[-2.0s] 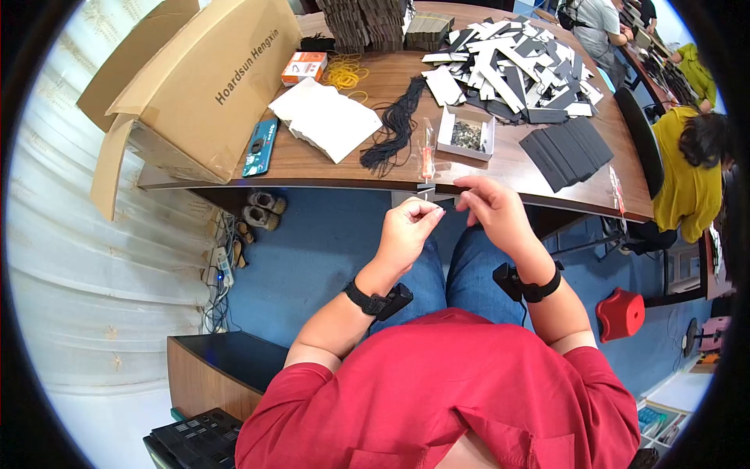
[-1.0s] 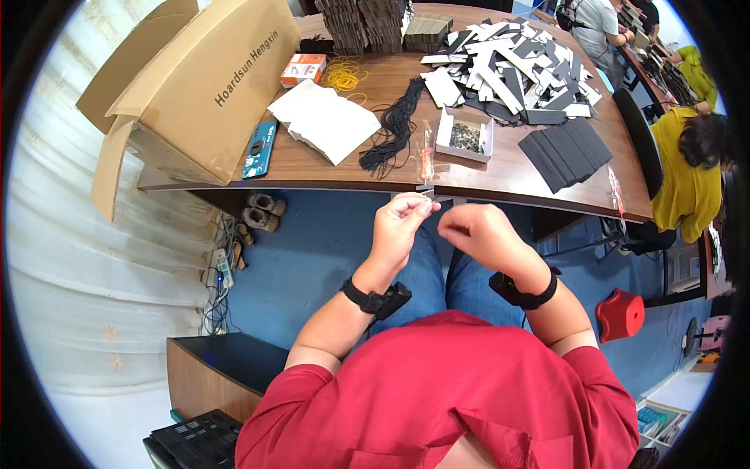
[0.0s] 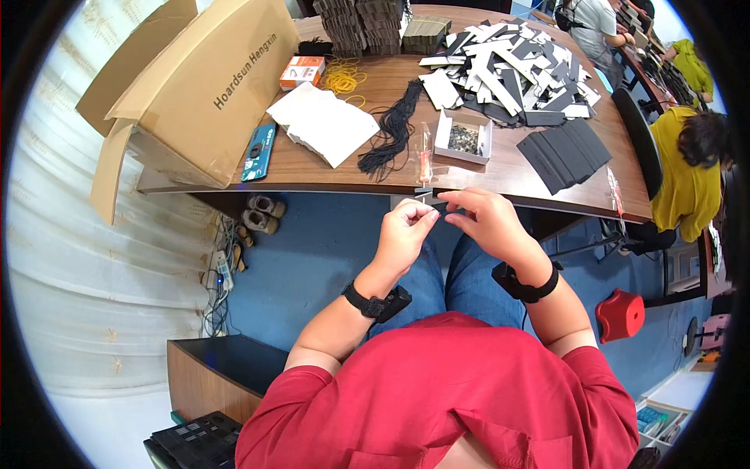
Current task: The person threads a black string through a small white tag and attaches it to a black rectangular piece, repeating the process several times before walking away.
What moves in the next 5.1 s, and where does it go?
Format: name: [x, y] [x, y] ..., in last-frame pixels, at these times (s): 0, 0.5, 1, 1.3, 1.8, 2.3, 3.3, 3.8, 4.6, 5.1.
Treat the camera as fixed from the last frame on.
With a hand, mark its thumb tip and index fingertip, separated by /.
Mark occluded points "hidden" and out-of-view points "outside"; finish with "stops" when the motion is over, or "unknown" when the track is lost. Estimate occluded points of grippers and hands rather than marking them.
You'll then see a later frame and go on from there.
black string: [441, 211] [447, 209] [446, 214] [446, 219] [446, 223] [449, 225] [447, 211] [450, 216] [463, 211] [459, 212]
left hand: [435, 214]/[435, 214] [440, 215]/[443, 212] [434, 208]/[443, 211] [444, 225]/[445, 219] [442, 227]/[443, 223] [446, 227]/[447, 223] [438, 210]/[442, 212] [442, 217]/[445, 214] [452, 217]/[456, 209] [451, 217]/[450, 214]
right hand: [453, 219]/[447, 200] [458, 211]/[459, 207] [453, 228]/[454, 225] [454, 222]/[456, 218] [453, 228]/[453, 224] [453, 222]/[460, 232] [455, 219]/[456, 210] [459, 221]/[466, 217] [471, 215]/[475, 211] [469, 219]/[472, 213]

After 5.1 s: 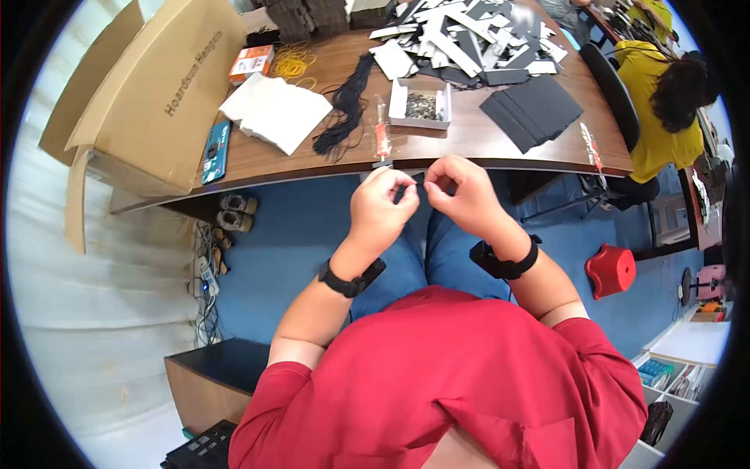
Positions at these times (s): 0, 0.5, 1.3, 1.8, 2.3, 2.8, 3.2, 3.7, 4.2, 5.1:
black string: [420, 182] [420, 184] [419, 182] [419, 188] [421, 186] [423, 187] [424, 186] [418, 190] [420, 199] [392, 206]
left hand: [412, 188]/[410, 185] [411, 190]/[408, 189] [411, 193]/[410, 190] [415, 190]/[415, 188] [412, 192]/[413, 189] [412, 190]/[413, 187] [413, 191]/[412, 188] [414, 193]/[413, 191] [385, 206]/[386, 207] [389, 207]/[388, 206]
right hand: [431, 188]/[433, 181] [432, 189]/[433, 183] [436, 190]/[429, 178] [427, 192]/[426, 184] [434, 198]/[430, 181] [434, 194]/[434, 186] [436, 187]/[438, 184] [424, 194]/[427, 187] [456, 181]/[455, 186] [399, 210]/[398, 201]

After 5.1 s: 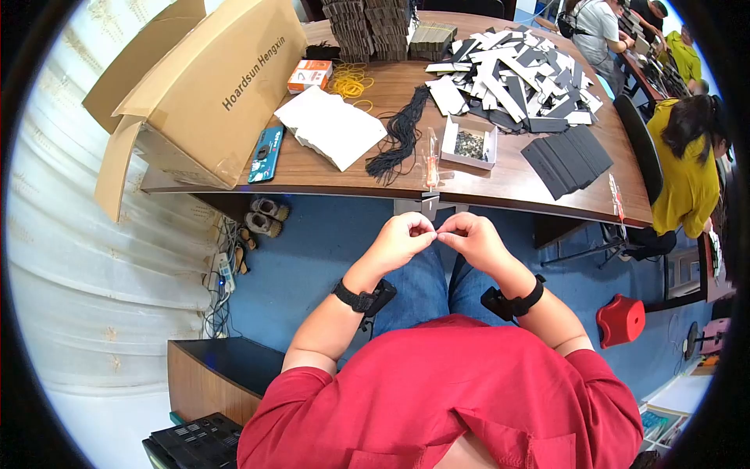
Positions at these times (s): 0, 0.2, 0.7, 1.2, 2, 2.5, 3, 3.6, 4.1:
white paper tag: [429, 208] [429, 208] [429, 208] [429, 208] [423, 206] [427, 209] [418, 219] [432, 223] [459, 220]
black string: [436, 234] [435, 240] [429, 212] [436, 210] [428, 212] [428, 217] [425, 226] [436, 215] [467, 217]
left hand: [433, 235]/[432, 234] [429, 241]/[426, 237] [423, 208]/[425, 206] [430, 216]/[433, 213] [430, 218]/[432, 216] [429, 218]/[434, 219] [424, 226]/[430, 229] [420, 232]/[425, 234] [418, 237]/[421, 240]
right hand: [442, 239]/[441, 231] [441, 236]/[441, 231] [435, 209]/[436, 211] [444, 213]/[446, 197] [435, 216]/[436, 204] [435, 212]/[438, 204] [432, 229]/[433, 222] [448, 204]/[444, 209] [476, 212]/[471, 216]

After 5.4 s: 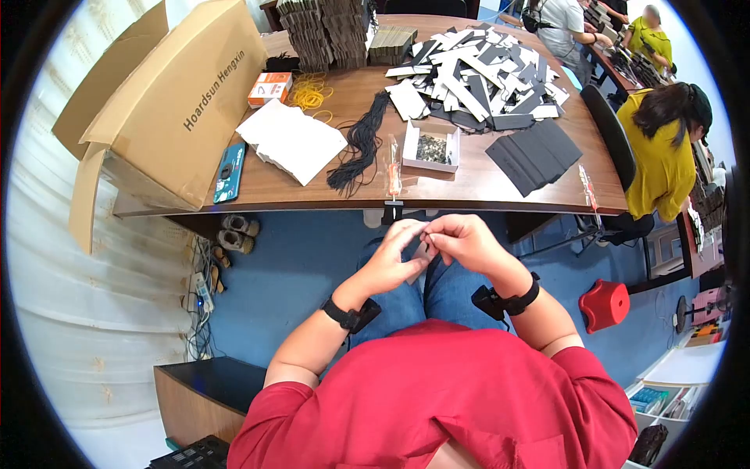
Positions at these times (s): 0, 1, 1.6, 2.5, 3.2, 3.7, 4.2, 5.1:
white paper tag: hidden hidden hidden [398, 245] [395, 238] [396, 217] stops
black string: hidden hidden hidden hidden hidden [353, 189] [375, 209] [422, 231]
left hand: [424, 259]/[429, 231] [402, 247]/[406, 234] [310, 180]/[303, 165] [384, 256]/[381, 253] [352, 196]/[350, 194] [358, 191]/[354, 193] [375, 203]/[379, 187] [400, 208]/[401, 168]
right hand: [430, 238]/[424, 238] [441, 255]/[444, 251] [468, 190]/[471, 172] [400, 236]/[400, 239] [398, 231]/[399, 233] [397, 234]/[395, 233] [385, 214]/[380, 223] [442, 253]/[447, 252]

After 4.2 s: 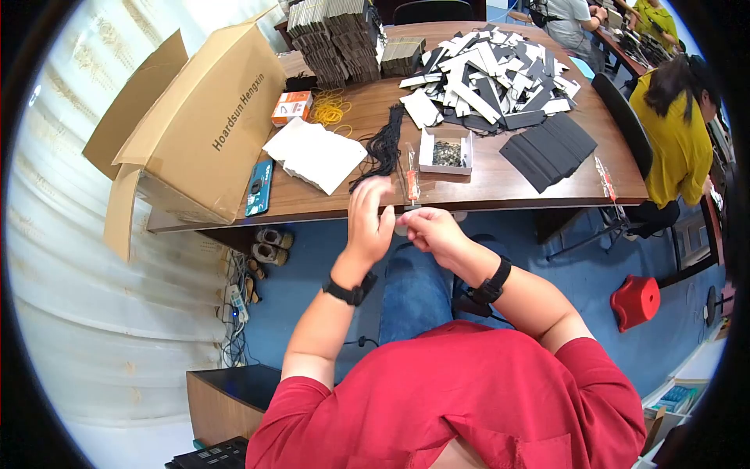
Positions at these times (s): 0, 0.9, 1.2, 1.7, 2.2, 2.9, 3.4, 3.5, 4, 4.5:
black string: [393, 213] [436, 232] [441, 233] [420, 264] [419, 256] [416, 219] [422, 223] [422, 222] [424, 233] [407, 265]
left hand: [392, 208]/[395, 192] [414, 211]/[412, 173] [441, 233]/[447, 230] [438, 238]/[439, 239] [430, 236]/[432, 235] [412, 224]/[413, 221] [417, 227]/[419, 224] [419, 224]/[423, 222] [422, 235]/[423, 236] [408, 231]/[410, 231]
right hand: [403, 218]/[399, 227] [456, 251]/[462, 251] [447, 239]/[451, 241] [466, 192]/[467, 195] [457, 158]/[456, 159] [435, 211]/[429, 209] [434, 213]/[428, 206] [432, 217]/[426, 210] [430, 236]/[430, 230] [416, 272]/[403, 265]

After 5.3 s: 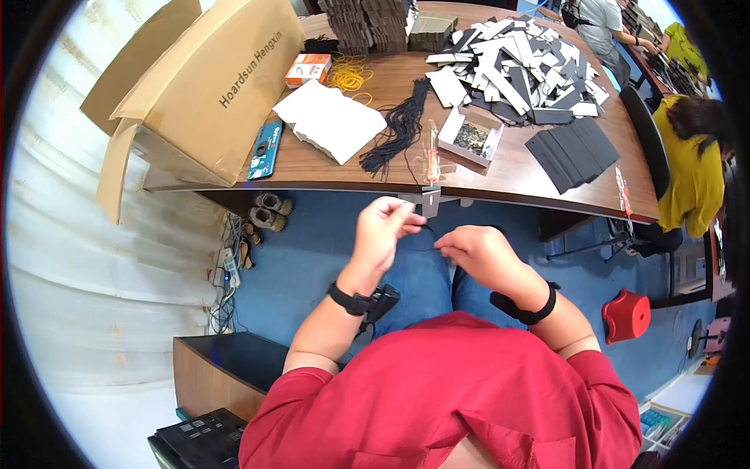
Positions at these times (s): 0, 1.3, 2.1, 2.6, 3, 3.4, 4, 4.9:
black string: [430, 232] [447, 228] [447, 234] [456, 229] [459, 231] [461, 232] [464, 230] [454, 247]
left hand: [408, 204]/[409, 207] [446, 228]/[446, 230] [443, 233]/[445, 234] [449, 229]/[453, 227] [449, 231]/[454, 230] [451, 230]/[449, 234] [459, 231]/[460, 229] [453, 251]/[450, 247]
right hand: [447, 251]/[442, 245] [461, 233]/[452, 220] [456, 233]/[455, 235] [465, 232]/[467, 231] [465, 232]/[467, 231] [469, 232]/[472, 230] [471, 237]/[473, 232] [462, 253]/[465, 247]

